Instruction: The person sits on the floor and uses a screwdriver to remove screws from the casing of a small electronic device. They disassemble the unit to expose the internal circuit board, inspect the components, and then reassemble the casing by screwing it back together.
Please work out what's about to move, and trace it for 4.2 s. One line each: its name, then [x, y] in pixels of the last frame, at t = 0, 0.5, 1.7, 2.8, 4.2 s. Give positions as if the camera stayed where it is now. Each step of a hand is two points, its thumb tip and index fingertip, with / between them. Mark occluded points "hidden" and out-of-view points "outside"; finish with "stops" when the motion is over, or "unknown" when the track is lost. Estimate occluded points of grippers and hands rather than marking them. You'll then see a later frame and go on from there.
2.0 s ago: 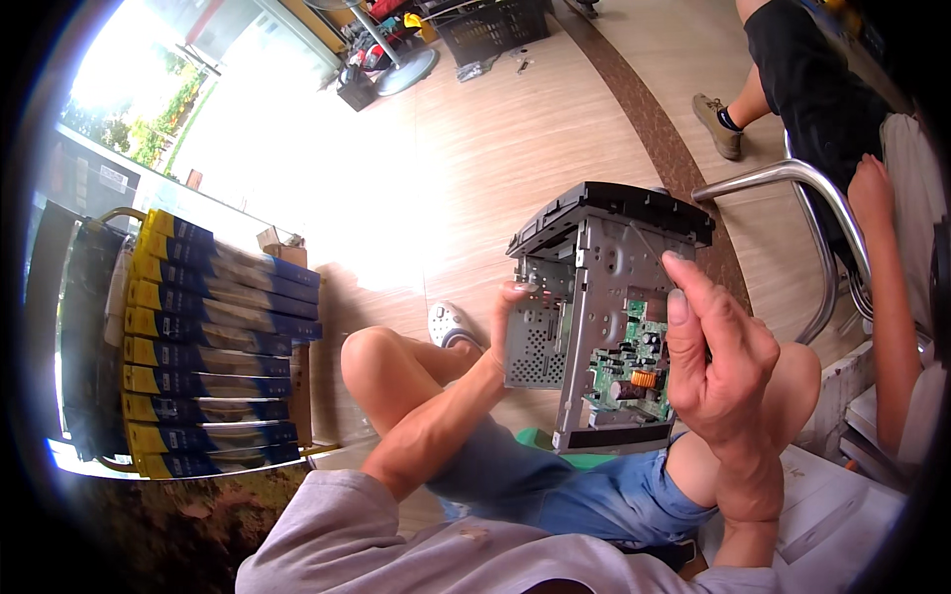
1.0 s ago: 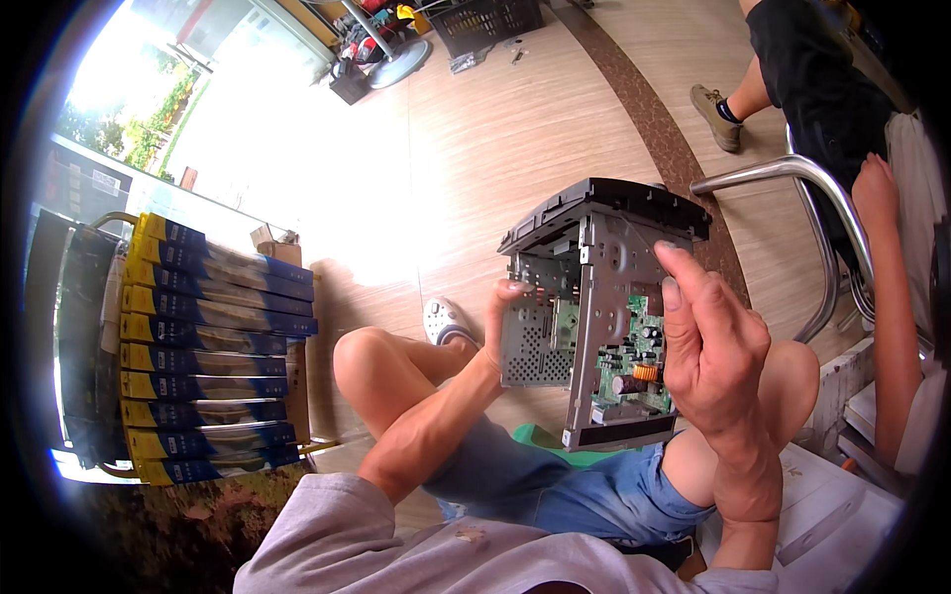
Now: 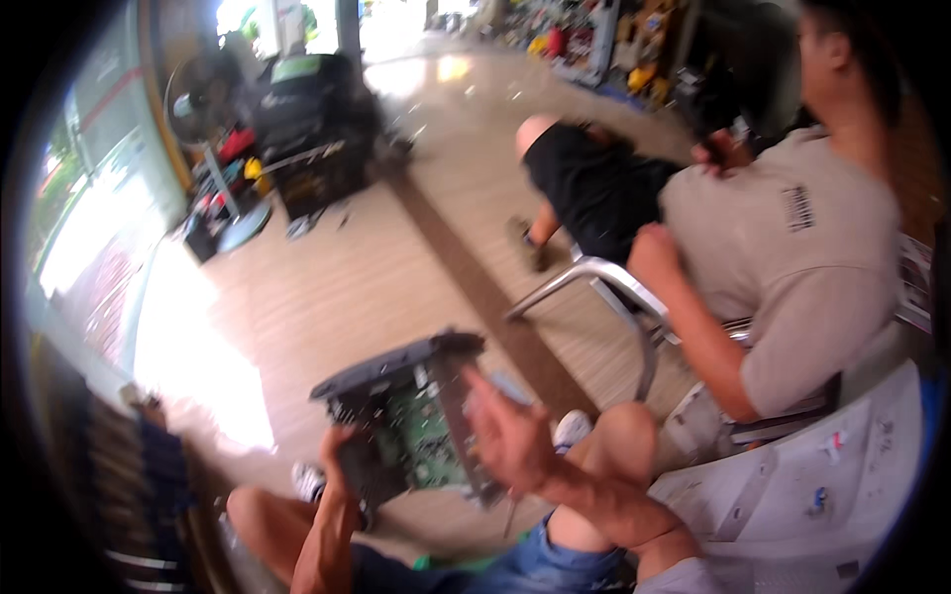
small green-handled screwdriver: [465, 364] [466, 360] [490, 355] [482, 350] [482, 365]
left hand: [340, 422]/[370, 409] [338, 421]/[366, 417] [343, 436]/[368, 426] [351, 433]/[371, 426] [363, 426]/[388, 412]
right hand: [477, 396]/[470, 357] [479, 377]/[473, 343] [502, 363]/[488, 352] [494, 359]/[490, 342] [476, 377]/[477, 352]

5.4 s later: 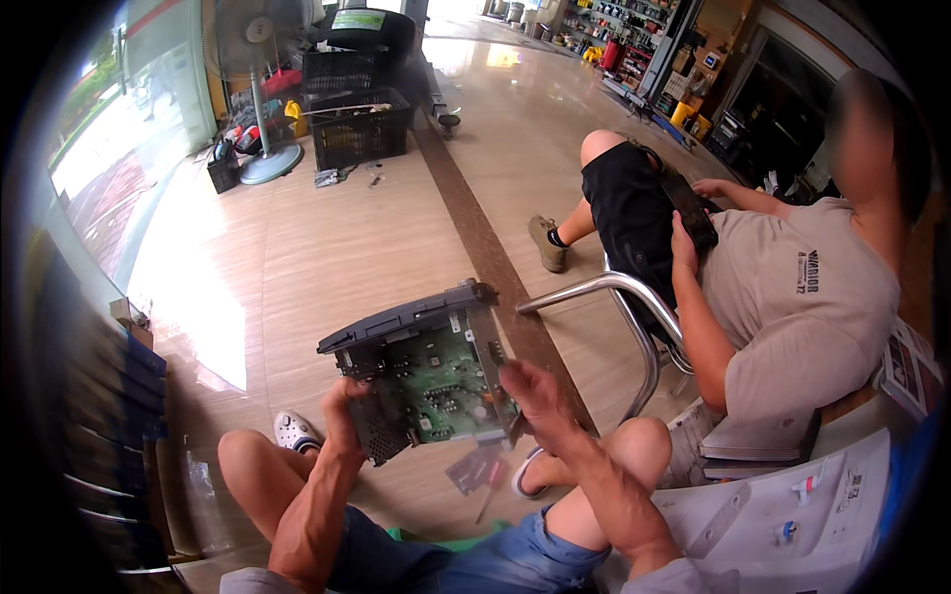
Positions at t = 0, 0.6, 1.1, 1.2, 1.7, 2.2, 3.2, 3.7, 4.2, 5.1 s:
car stereo unit with black faceplate: [422, 371] [430, 382] [475, 394] [480, 399] [450, 430] [442, 416] [451, 430] stops
small green-handled screwdriver: hidden hidden hidden hidden hidden [490, 410] [508, 402] [502, 405] [507, 402] [509, 391]
left hand: [361, 384]/[391, 367] [374, 382]/[411, 372] [431, 383]/[417, 361] [433, 382]/[436, 372] [450, 397]/[463, 400] [418, 384]/[444, 391] [441, 397]/[460, 401] [443, 399]/[461, 401] [458, 409]/[466, 406] [467, 423]/[473, 412]
right hand: [505, 366]/[497, 368] [481, 409]/[474, 397] [501, 413]/[498, 399] [503, 416]/[501, 403] [475, 441]/[479, 426] [470, 431]/[481, 395] [486, 400]/[483, 393] [474, 392]/[485, 391] [475, 387]/[491, 388] [476, 384]/[500, 398]

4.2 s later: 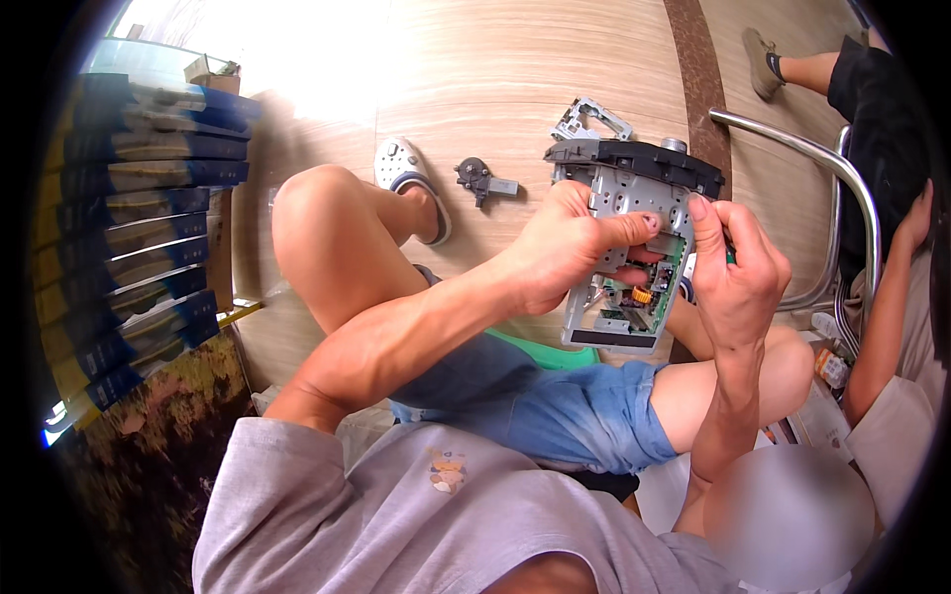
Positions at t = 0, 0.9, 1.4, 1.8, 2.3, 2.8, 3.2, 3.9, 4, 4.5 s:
car stereo unit with black faceplate: [630, 241] [626, 247] [635, 235] [639, 240] [616, 204] [624, 224] [619, 212] [615, 209] [620, 213] [628, 198]
small green-handled screwdriver: [725, 247] [728, 230] [718, 247] [721, 238] [712, 241] [685, 221] [679, 210] hidden hidden hidden
left hand: [660, 218]/[666, 217] [657, 239]/[666, 226] [660, 214]/[669, 213] [667, 206]/[679, 210] [636, 163]/[650, 171] [640, 179]/[654, 189] [636, 170]/[654, 181] [624, 209]/[637, 198] [633, 214]/[644, 205] [653, 203]/[660, 204]
right hand: [697, 200]/[711, 213] [694, 195]/[709, 228] [695, 198]/[704, 217] [699, 202]/[709, 209] [702, 220]/[705, 233] [663, 183]/[666, 172] [657, 178]/[657, 165] [646, 177]/[647, 162] [648, 183]/[647, 169] [663, 158]/[662, 143]

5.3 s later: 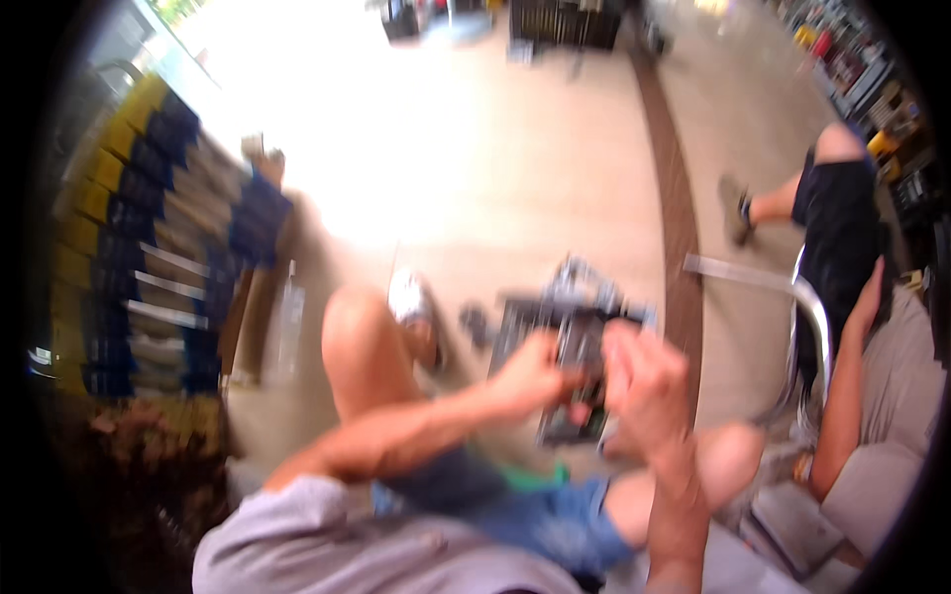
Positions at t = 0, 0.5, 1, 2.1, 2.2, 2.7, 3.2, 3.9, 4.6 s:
car stereo unit with black faceplate: [572, 368] [567, 357] [555, 352] [569, 357] [562, 352] [586, 373] [599, 371] [624, 363] [644, 375]
left hand: [602, 383]/[609, 381] [580, 364]/[583, 367] [559, 358]/[563, 358] [562, 336]/[584, 330] [529, 316]/[569, 312] [493, 308]/[562, 310] [540, 308]/[568, 326] [587, 344]/[585, 306] [598, 341]/[609, 324]
right hand: [626, 353]/[622, 345] [592, 343]/[594, 332] [583, 338]/[583, 329] [696, 329]/[690, 329] [678, 337]/[665, 346] [659, 330]/[639, 324] [681, 336]/[650, 333] [704, 347]/[677, 346] [737, 361]/[718, 337]

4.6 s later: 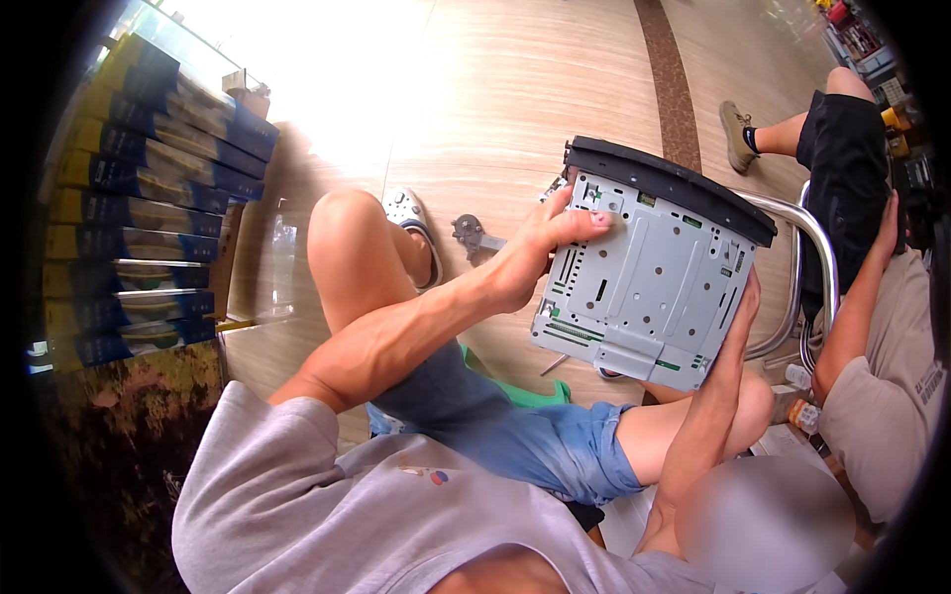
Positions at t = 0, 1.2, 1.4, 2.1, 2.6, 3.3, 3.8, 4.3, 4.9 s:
car stereo unit with black faceplate: [651, 267] [644, 305] [636, 317] [622, 300] [582, 269] [576, 268] [577, 267] [574, 267] [584, 278]
small green-handled screwdriver: hidden [825, 323] [813, 343] [777, 335] [740, 325] [769, 332] [765, 329] [775, 336] [767, 335]
left hand: [602, 219]/[612, 211] [557, 222]/[604, 248] [555, 224]/[607, 246] [538, 212]/[614, 237] [539, 210]/[613, 233] [539, 214]/[614, 236] [545, 217]/[617, 237] [545, 218]/[618, 239] [537, 214]/[613, 229]
right hand: [746, 262]/[724, 237] [822, 309]/[826, 287] [806, 345]/[817, 316] [761, 344]/[775, 323] [730, 329]/[745, 309] [765, 334]/[775, 324] [765, 327]/[774, 308] [774, 330]/[783, 312] [760, 328]/[776, 320]

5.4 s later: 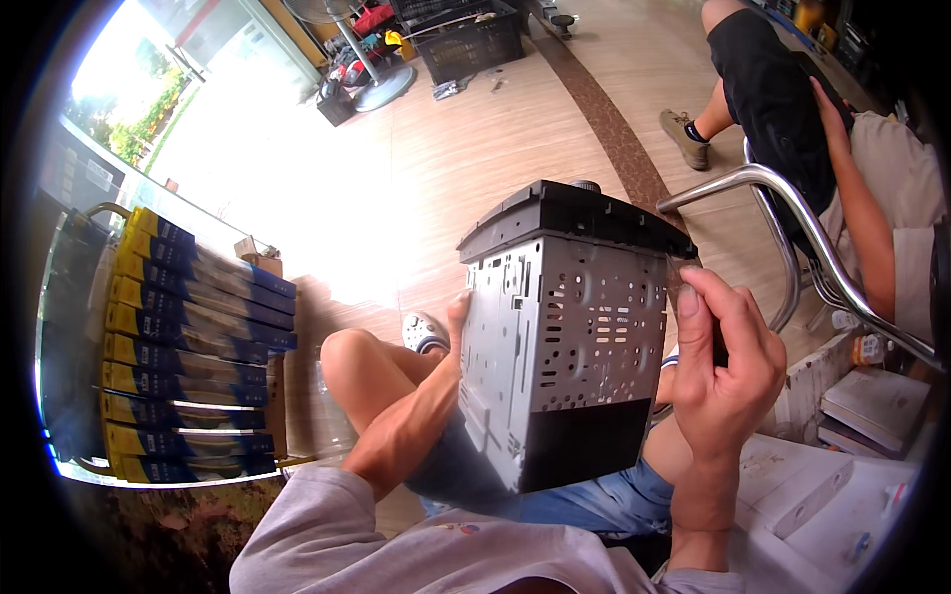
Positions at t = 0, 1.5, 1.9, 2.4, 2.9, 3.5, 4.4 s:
car stereo unit with black faceplate: [565, 334] [576, 347] [592, 401] [577, 471] [572, 474] [574, 465] [590, 465]
small green-handled screwdriver: [698, 304] [703, 335] [716, 397] [637, 451] [630, 462] [620, 451] [642, 442]
left hand: [467, 296]/[541, 276] [488, 297]/[553, 294] [495, 357]/[560, 346] [506, 432]/[564, 422] [520, 429]/[582, 426] [526, 421]/[581, 425] [515, 434]/[574, 426]
right hand: [696, 297]/[697, 277] [687, 310]/[686, 293] [689, 363]/[694, 352] [621, 428]/[615, 418] [614, 433]/[612, 416] [609, 422]/[602, 409] [620, 416]/[620, 405]

